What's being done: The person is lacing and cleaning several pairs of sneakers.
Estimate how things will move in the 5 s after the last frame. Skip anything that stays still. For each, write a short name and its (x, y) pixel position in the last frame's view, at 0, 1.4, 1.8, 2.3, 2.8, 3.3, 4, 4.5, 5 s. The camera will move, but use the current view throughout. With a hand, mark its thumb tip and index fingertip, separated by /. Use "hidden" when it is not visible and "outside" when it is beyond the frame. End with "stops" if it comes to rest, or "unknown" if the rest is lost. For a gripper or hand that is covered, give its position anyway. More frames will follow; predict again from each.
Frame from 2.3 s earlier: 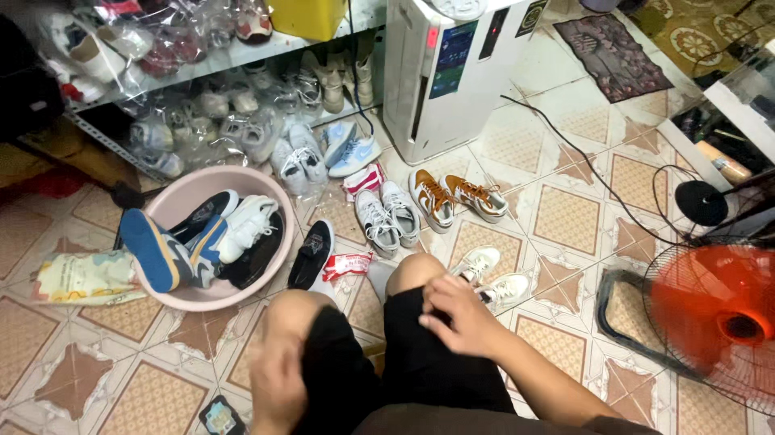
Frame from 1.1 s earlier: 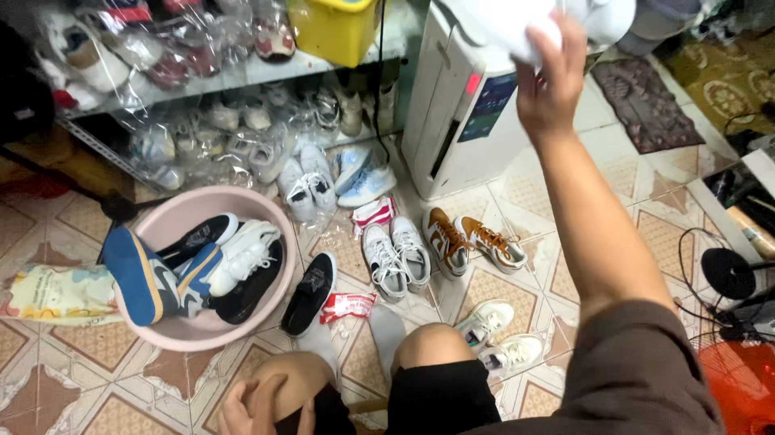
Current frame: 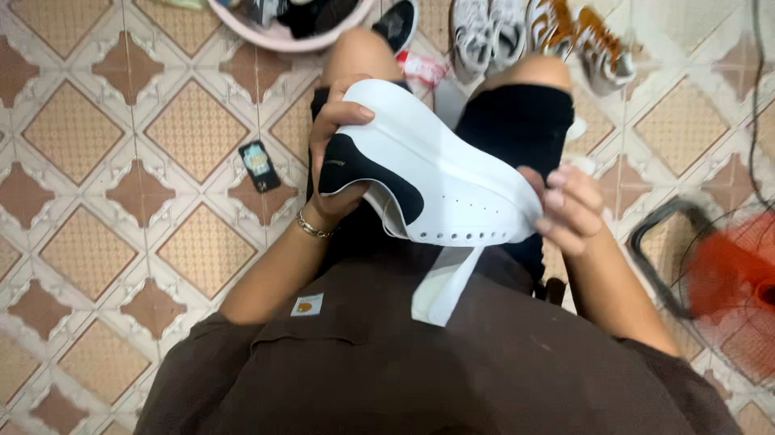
white sneaker with black heel: (424, 175) (376, 247) (398, 283) (388, 344) (382, 346) (441, 326) (409, 382) stops
red and white plastic packet: (423, 66) (423, 66) (423, 66) (417, 39) (478, 45) (533, 197) (521, 198) (534, 249) (452, 212)
left hand: (372, 175)/(367, 119) (341, 270)/(316, 240) (363, 354)/(363, 274) (341, 402)/(344, 356) (327, 401)/(333, 353) (389, 326)/(413, 228) (529, 214)/(514, 136) (534, 246)/(516, 189) (466, 158)/(441, 76)
right hand: (522, 173)/(539, 220) (434, 284)/(381, 261) (576, 177)/(563, 176) (441, 76)/(434, 51) (469, 100)/(465, 83) (506, 245)/(510, 243) (529, 160)/(539, 144) (568, 196)/(566, 200) (735, 218)/(723, 196)

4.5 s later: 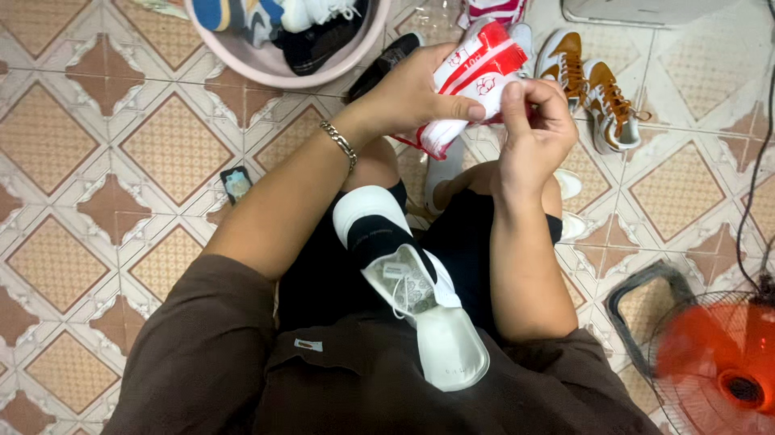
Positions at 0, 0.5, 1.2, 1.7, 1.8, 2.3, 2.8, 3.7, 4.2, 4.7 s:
red and white plastic packet: (475, 82) (418, 65) (513, 149) stops
small white cotton pad: hidden (619, 85) hidden hidden hidden (617, 237) (391, 302) (357, 285) (226, 399) outside
phone in black patterned case: (236, 185) (236, 185) (294, 76) (311, 101) (311, 101) (311, 101) (311, 101) hidden hidden hidden
white plastic bottle with label: hidden hidden (285, 176) (314, 185) (317, 188) (297, 196) (301, 348) (215, 336) outside hidden
left hand: (486, 118)/(473, 84) (431, 47)/(419, 17) (311, 114)/(298, 90) (316, 200)/(314, 176) (318, 198)/(317, 182) (305, 198)/(283, 171) (357, 292)/(287, 283) (295, 303)/(300, 302) (148, 399)/(99, 423) unknown
right hand: (510, 86)/(511, 93) (635, 94)/(628, 87) (649, 194)/(666, 191) (657, 249)/(676, 252) (668, 254)/(680, 252) (606, 247)/(623, 222) (387, 304)/(423, 266) (350, 293)/(383, 239) (225, 418)/(214, 384) outside

